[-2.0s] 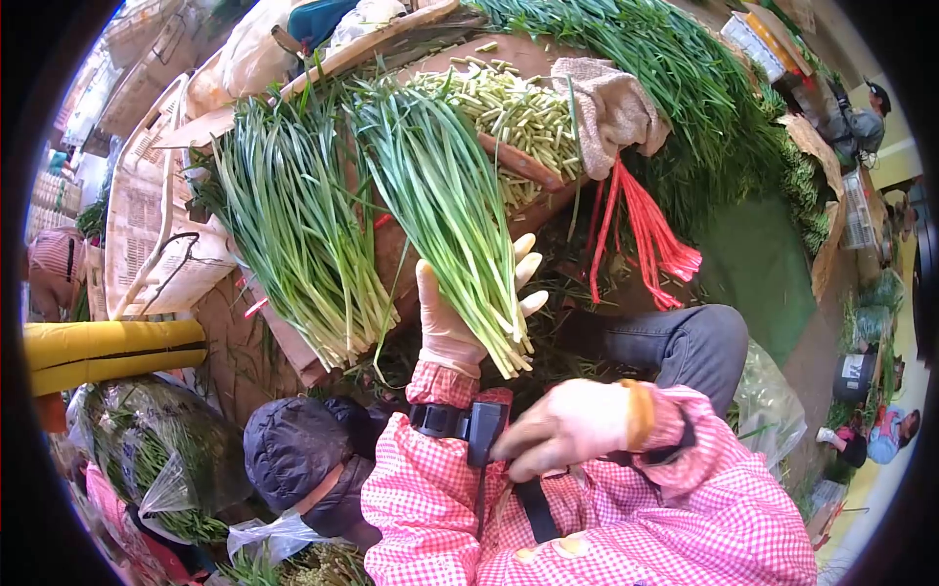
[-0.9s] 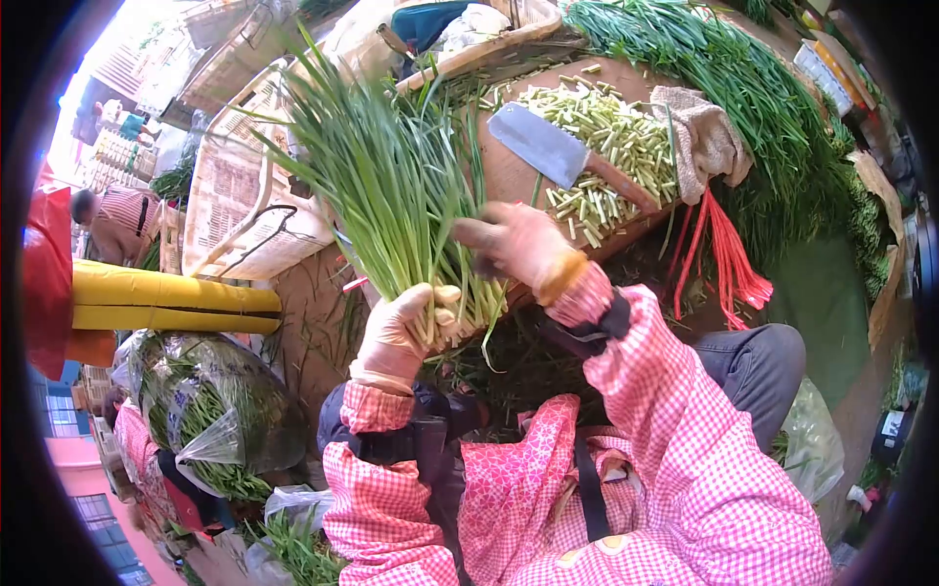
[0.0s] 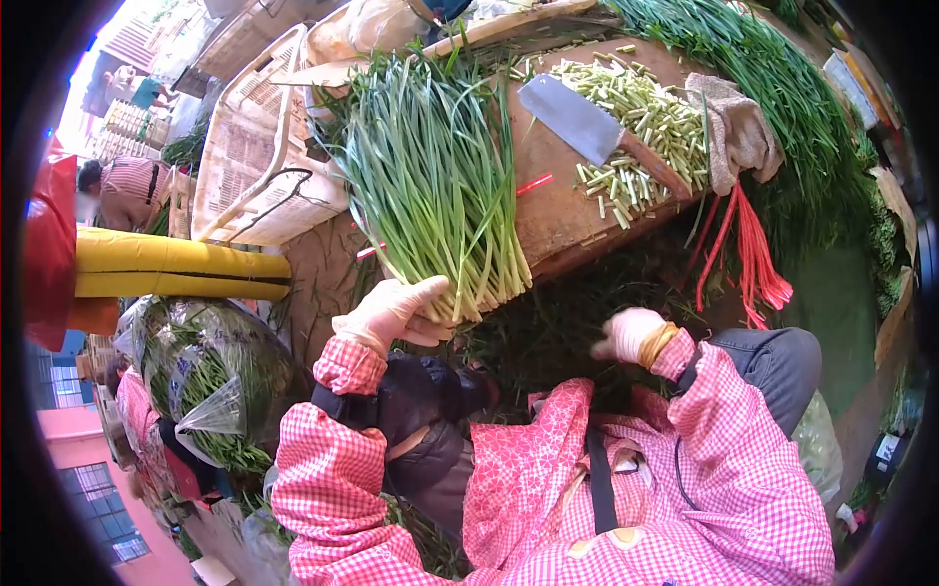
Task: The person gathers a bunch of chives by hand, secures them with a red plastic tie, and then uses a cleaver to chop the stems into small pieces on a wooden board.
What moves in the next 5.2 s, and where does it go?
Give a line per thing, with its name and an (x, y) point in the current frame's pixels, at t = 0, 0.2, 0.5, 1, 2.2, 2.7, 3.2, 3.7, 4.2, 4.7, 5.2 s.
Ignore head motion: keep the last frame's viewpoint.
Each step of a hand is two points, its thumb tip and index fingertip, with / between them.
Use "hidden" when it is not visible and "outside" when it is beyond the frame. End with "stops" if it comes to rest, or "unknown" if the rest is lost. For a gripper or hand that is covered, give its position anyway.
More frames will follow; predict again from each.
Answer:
large bunch of green chives: (433, 190) (431, 189) (412, 183) (405, 190) (399, 175) (387, 168) (399, 163) (382, 165) (395, 165) (397, 160) (371, 172)
red plastic tie: (531, 185) (531, 185) (531, 185) (531, 185) (531, 185) (361, 249) (360, 245) (367, 242) (361, 236) (374, 238) (383, 241)
left hand: (442, 281)/(446, 292) (438, 278)/(440, 298) (428, 278)/(430, 295) (428, 280)/(423, 269) (385, 276)/(389, 288) (366, 237)/(372, 235) (374, 236)/(379, 232) (368, 232)/(373, 235) (370, 228)/(375, 231) (377, 232)/(374, 227) (378, 231)/(384, 226)
right hand: (598, 351)/(613, 339) (512, 326)/(518, 330) (447, 278)/(483, 272) (471, 273)/(495, 265) (408, 269)/(405, 253) (393, 267)/(385, 254) (395, 257)/(390, 249) (396, 260)/(388, 248) (395, 259)/(388, 247) (399, 255)/(394, 245) (388, 247)/(383, 240)

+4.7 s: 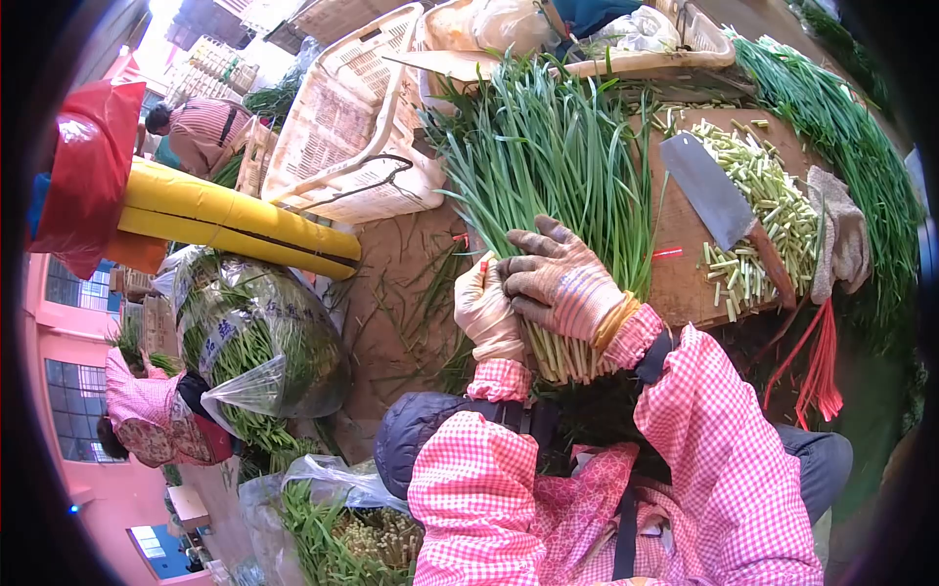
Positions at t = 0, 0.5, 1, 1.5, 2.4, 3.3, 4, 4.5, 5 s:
large bunch of green chives: (558, 205) (533, 204) (563, 219) (552, 222) (550, 220) (543, 221) (532, 216) (524, 228) (524, 232)
red plastic tie: (486, 267) (482, 270) (668, 255) (465, 274) (464, 269) (467, 254) (476, 272) (499, 266) (509, 267)
left hand: (492, 263)/(490, 256) (490, 259)/(496, 254) (487, 255)/(499, 259) (484, 263)/(495, 267) (471, 263)/(488, 268) (465, 260)/(481, 263) (485, 264)/(491, 267) (502, 280)/(504, 269) (549, 298)/(508, 256)
right hand: (520, 302)/(515, 288) (514, 294)/(509, 284) (692, 264)/(681, 231) (659, 270)/(649, 256) (641, 282)/(639, 270) (595, 303)/(591, 279) (515, 283)/(500, 267) (500, 277)/(496, 262) (502, 272)/(501, 260)

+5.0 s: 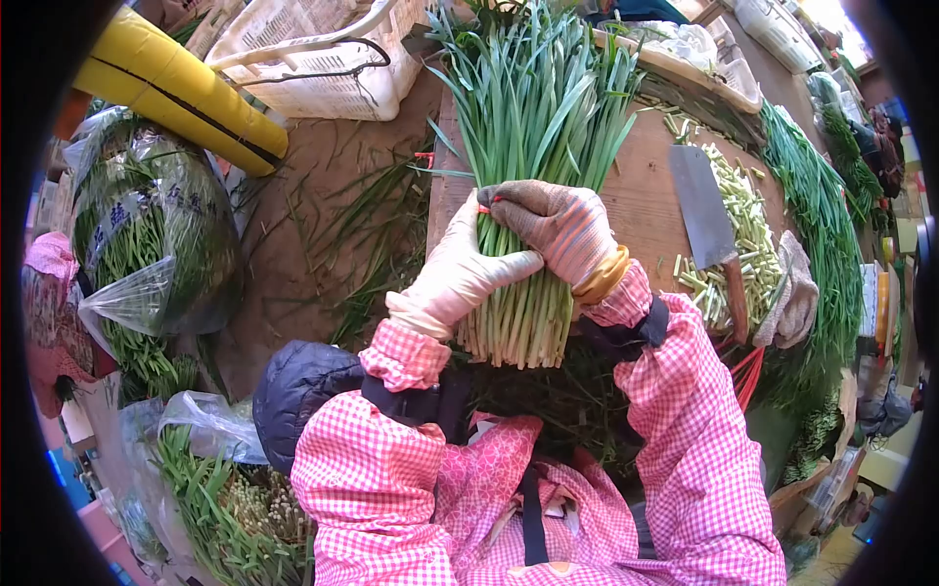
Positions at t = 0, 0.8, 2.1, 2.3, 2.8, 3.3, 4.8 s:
large bunch of green chives: (531, 173) (645, 192) (619, 168) (625, 169) (641, 173) (614, 183) (597, 191)
red plastic tie: (486, 207) (593, 194) (547, 141) (546, 144) (594, 141) (562, 207) (540, 224)
left hand: (543, 260)/(491, 194) (577, 277)/(544, 160) (529, 123)/(514, 121) (545, 119)/(530, 141) (570, 140)/(576, 150) (548, 127)/(531, 140) (533, 127)/(529, 142)
right hand: (492, 211)/(488, 196) (594, 207)/(595, 191) (551, 194)/(551, 182) (565, 200)/(562, 186) (597, 216)/(594, 194) (607, 320)/(606, 292) (617, 290)/(597, 281)

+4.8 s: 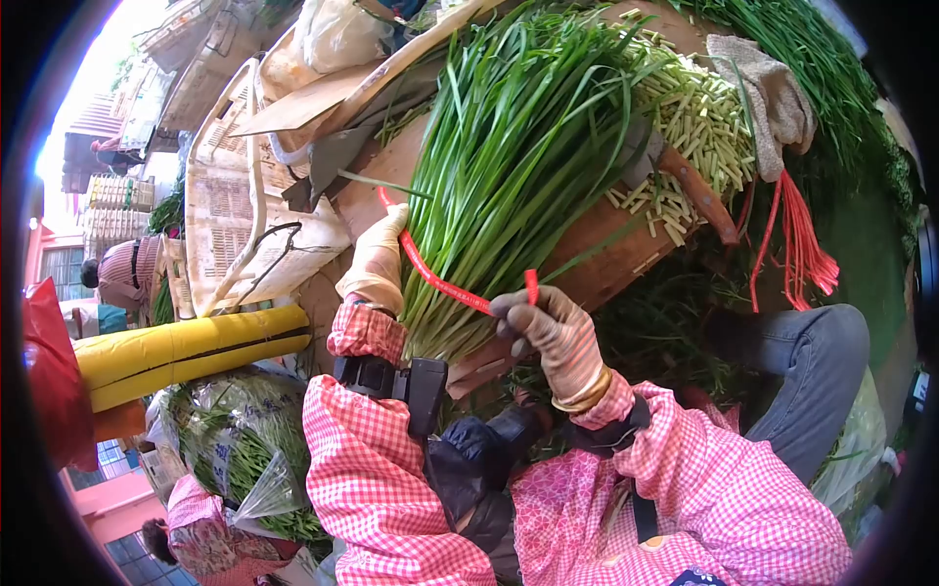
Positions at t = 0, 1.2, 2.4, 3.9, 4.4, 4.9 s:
large bunch of green chives: (496, 190) (521, 205) (511, 208) (525, 186) (518, 186) (517, 202)
red plastic tie: (445, 286) (493, 288) (516, 264) (543, 254) (541, 255) (534, 254)
single chive stalk: hidden hidden (594, 353) (634, 323) (628, 323) (626, 323)
left hand: (399, 202)/(412, 210) (427, 222)/(430, 237) (450, 248)/(474, 248) (483, 255)/(462, 244) (480, 237)/(507, 242) (458, 237)/(536, 235)
right hand: (508, 313)/(498, 311) (564, 306)/(569, 297) (572, 275)/(557, 267) (602, 248)/(581, 244) (599, 247)/(580, 248) (586, 243)/(580, 240)

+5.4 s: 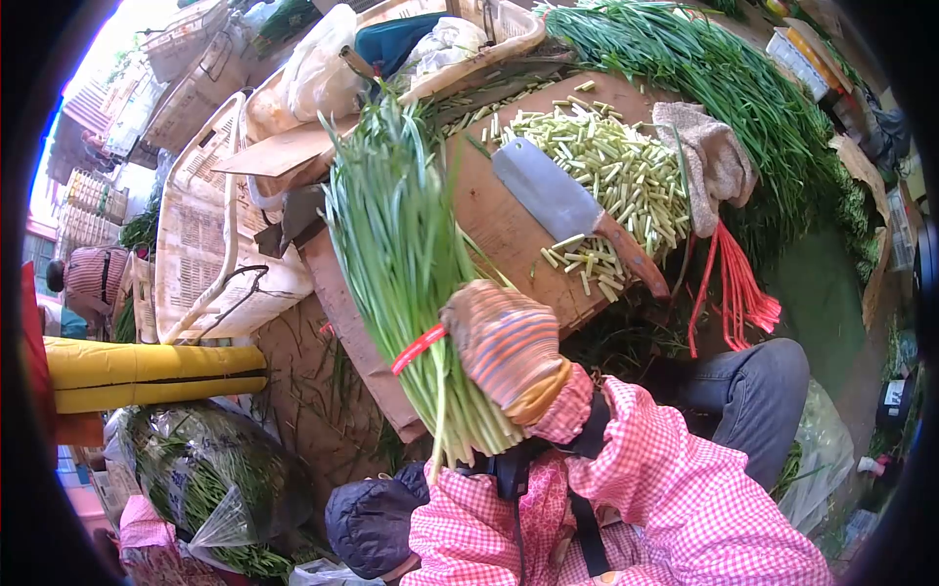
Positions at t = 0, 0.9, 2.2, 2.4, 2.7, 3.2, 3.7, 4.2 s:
large bunch of green chives: (411, 278) (385, 303) (409, 314) (403, 302) (411, 302) (414, 289) (413, 293) (417, 304)
red plastic tie: (418, 347) (389, 380) (358, 375) (362, 370) (375, 367) (388, 363) stops
single chive stalk: (439, 432) (400, 436) (563, 282) (419, 300) (422, 253) (441, 245) (445, 245) (437, 256)
left hand: (443, 330)/(484, 315) (469, 476)/(475, 459) (388, 374)/(382, 353) (399, 368)/(371, 352) (436, 365)/(368, 358) (475, 365)/(372, 344) (468, 366)/(372, 344) (466, 366)/(372, 342)
right hand: (457, 318)/(462, 311) (404, 358)/(404, 351) (534, 348)/(540, 346) (442, 418)/(451, 401) (501, 386)/(507, 344) (513, 330)/(512, 315) (736, 149)/(725, 145) (533, 397)/(526, 384)

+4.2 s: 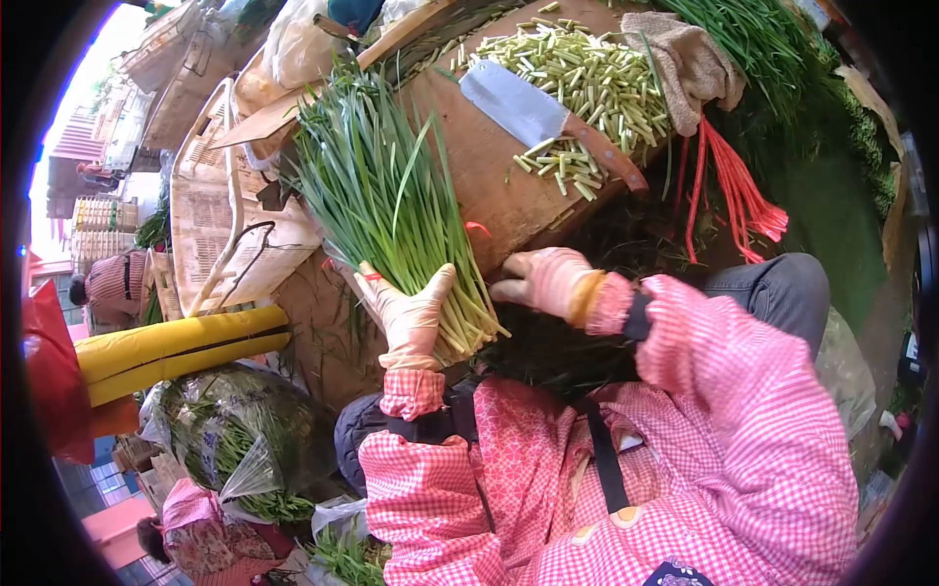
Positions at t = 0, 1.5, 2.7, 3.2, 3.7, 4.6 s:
large bunch of green chives: (396, 220) (386, 214) (381, 212) (365, 225) stops
left hand: (447, 273)/(361, 262) (465, 271)/(369, 263) (452, 279)/(361, 272) (442, 284)/(356, 281) (435, 286)/(359, 279) (426, 283)/(366, 264)
right hand: (518, 301)/(512, 289) (515, 323)/(516, 309) (466, 260)/(455, 241) (469, 267)/(444, 250) (450, 258)/(439, 259) (412, 270)/(413, 267)

